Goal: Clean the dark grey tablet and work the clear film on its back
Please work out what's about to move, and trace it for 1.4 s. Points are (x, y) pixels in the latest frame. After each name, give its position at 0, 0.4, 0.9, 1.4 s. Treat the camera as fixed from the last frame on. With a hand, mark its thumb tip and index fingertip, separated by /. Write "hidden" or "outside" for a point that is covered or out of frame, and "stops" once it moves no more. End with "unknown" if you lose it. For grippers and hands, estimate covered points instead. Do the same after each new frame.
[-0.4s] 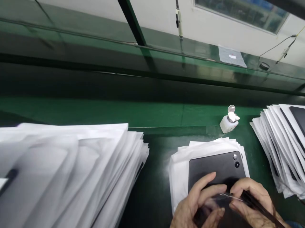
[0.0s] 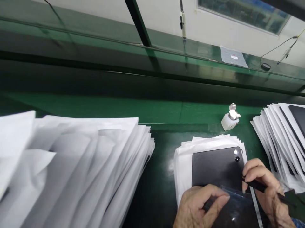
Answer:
black tweezers: (265, 189) (264, 198) (264, 195) (267, 198)
right hand: (271, 191)/(247, 182) (240, 201)/(250, 204) (241, 196)/(250, 203) (241, 200)/(252, 208)

